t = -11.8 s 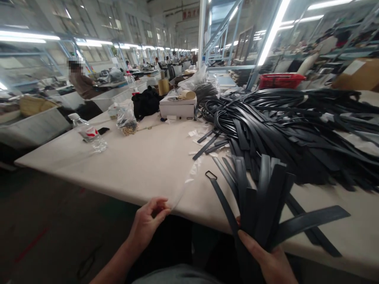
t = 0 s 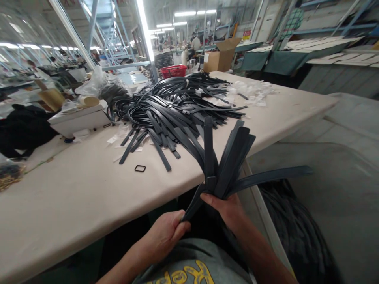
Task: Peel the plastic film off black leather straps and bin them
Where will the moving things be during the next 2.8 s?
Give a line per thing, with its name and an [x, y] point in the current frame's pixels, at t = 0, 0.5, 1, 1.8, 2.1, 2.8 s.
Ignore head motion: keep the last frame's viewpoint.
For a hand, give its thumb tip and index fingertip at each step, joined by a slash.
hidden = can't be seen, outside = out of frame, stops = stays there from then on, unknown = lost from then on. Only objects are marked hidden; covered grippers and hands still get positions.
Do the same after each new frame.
bunch of black leather straps: [225, 167] [241, 165] [221, 186] [223, 198] [247, 201] [200, 187]
black leather strap: [175, 233] [151, 255] [158, 137] outside hidden hidden
clear plastic film sleeve: [157, 248] [151, 255] [227, 253] outside hidden hidden
left hand: [188, 222]/[187, 234] [164, 220]/[169, 216] unknown
right hand: [202, 194]/[202, 188] [222, 178]/[224, 179] [211, 208]/[213, 205] [215, 212]/[217, 213] [240, 225]/[232, 221] [188, 218]/[192, 223]

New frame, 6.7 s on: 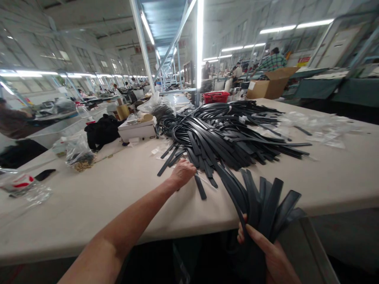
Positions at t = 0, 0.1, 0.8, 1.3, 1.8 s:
bunch of black leather straps: [264, 211] [265, 211] [241, 216] [231, 220] [218, 218]
clear plastic film sleeve: [203, 178] [202, 179] [178, 212] [179, 218] [186, 230]
black leather strap: hidden hidden [216, 213] [203, 222] [192, 230]
left hand: [194, 172]/[194, 175] [193, 174]/[193, 176] [159, 225]/[167, 213] [180, 240]/[183, 243] [192, 254]/[191, 258]
right hand: [246, 224]/[242, 221] [246, 224]/[241, 220] [225, 227]/[224, 222] [215, 238]/[215, 233] [203, 242]/[202, 237]

